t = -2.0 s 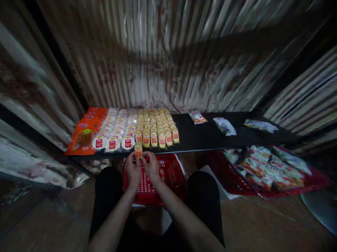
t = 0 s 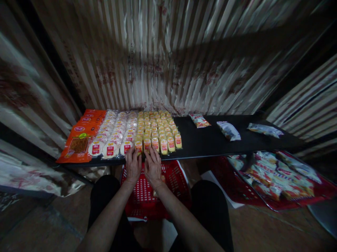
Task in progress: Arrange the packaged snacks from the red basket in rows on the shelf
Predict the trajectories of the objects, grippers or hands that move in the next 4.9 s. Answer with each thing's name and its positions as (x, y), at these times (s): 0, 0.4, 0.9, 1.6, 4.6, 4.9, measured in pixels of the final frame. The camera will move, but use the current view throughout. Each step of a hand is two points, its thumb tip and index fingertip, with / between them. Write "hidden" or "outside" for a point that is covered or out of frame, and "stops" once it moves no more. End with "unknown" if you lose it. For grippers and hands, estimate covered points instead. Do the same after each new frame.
small yellow snack packet with red label: (155, 194) (155, 194) (155, 194) (155, 194) (152, 182) (152, 187)
left hand: (139, 155)/(140, 149) (140, 156)/(141, 148) (140, 155)/(142, 147) (141, 152)/(143, 147) (151, 184)/(149, 180) (152, 187)/(149, 181)
right hand: (148, 161)/(144, 150) (147, 157)/(144, 146) (147, 157)/(145, 146) (147, 157)/(145, 145) (151, 180)/(150, 180) (152, 190)/(151, 183)

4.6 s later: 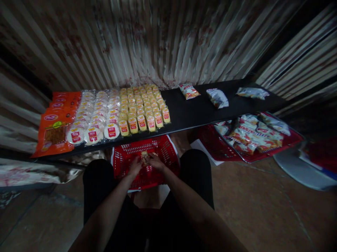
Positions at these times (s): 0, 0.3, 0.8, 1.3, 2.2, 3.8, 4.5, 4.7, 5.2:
small yellow snack packet with red label: (145, 157) (144, 161) (144, 168) (141, 171) (141, 166) (139, 161) (139, 155) (138, 152) (137, 141)
left hand: (144, 160)/(142, 156) (144, 163)/(142, 157) (141, 169)/(142, 167) (141, 169)/(143, 171) (141, 167)/(140, 165) (139, 163)/(139, 162) (138, 161)/(135, 156) (137, 159)/(134, 155) (135, 150)/(133, 143)
right hand: (144, 156)/(143, 156) (144, 165)/(144, 159) (149, 178)/(146, 164) (149, 177)/(147, 166) (149, 174)/(147, 166) (149, 170)/(145, 163) (142, 166)/(141, 155) (141, 162)/(140, 153) (139, 148)/(139, 139)

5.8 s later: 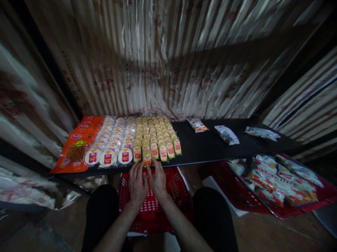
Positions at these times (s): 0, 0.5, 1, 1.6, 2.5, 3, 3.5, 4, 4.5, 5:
left hand: (143, 173)/(144, 163) (143, 172)/(145, 161) (144, 166)/(144, 155) stops

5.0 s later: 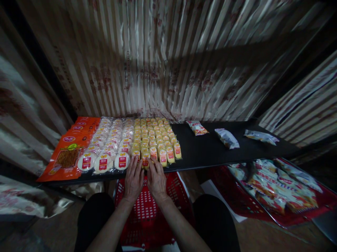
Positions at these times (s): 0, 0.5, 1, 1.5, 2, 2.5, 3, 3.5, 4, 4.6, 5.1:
small yellow snack packet with red label: (145, 162) (145, 163) (146, 162) (145, 163) (145, 162) (145, 163) (145, 159) (145, 157) stops
right hand: (151, 170)/(147, 158) (152, 172)/(146, 158) (152, 174)/(148, 159) (152, 176)/(147, 159) (153, 171)/(146, 157) (153, 175)/(147, 159) (153, 178)/(148, 163) (148, 175)/(147, 161) (146, 173)/(145, 160) (148, 175)/(146, 163) (148, 177)/(146, 164)

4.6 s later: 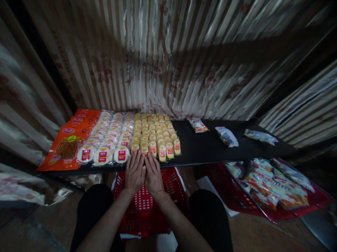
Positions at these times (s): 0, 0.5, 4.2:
small yellow snack packet with red label: (144, 149) (144, 150) (144, 156)
left hand: (143, 167)/(144, 154) (142, 167)/(143, 154) (149, 205)/(148, 196)
right hand: (147, 169)/(145, 157) (147, 170)/(145, 158) (152, 206)/(151, 195)

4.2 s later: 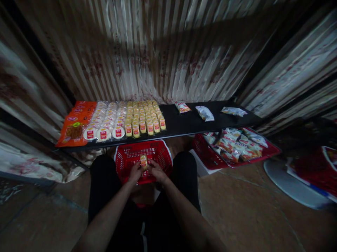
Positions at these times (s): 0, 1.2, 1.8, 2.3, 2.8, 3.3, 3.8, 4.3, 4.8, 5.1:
small yellow snack packet with red label: (144, 162) (140, 167) (143, 163) (145, 159) (145, 154) (146, 145) (145, 136) (145, 132) stops
left hand: (144, 167)/(143, 162) (140, 169)/(142, 166) (142, 167)/(142, 163) (144, 167)/(143, 160) (143, 163)/(143, 156) (144, 155)/(144, 148) (145, 143)/(143, 136) (144, 139)/(143, 131) (143, 138)/(144, 132) (142, 141)/(144, 134)
right hand: (145, 165)/(145, 160) (143, 173)/(141, 166) (144, 170)/(143, 164) (149, 165)/(149, 159) (147, 161)/(147, 155) (149, 153)/(149, 145) (148, 144)/(149, 135) (149, 140)/(146, 134) (147, 140)/(146, 132) (147, 141)/(146, 131)

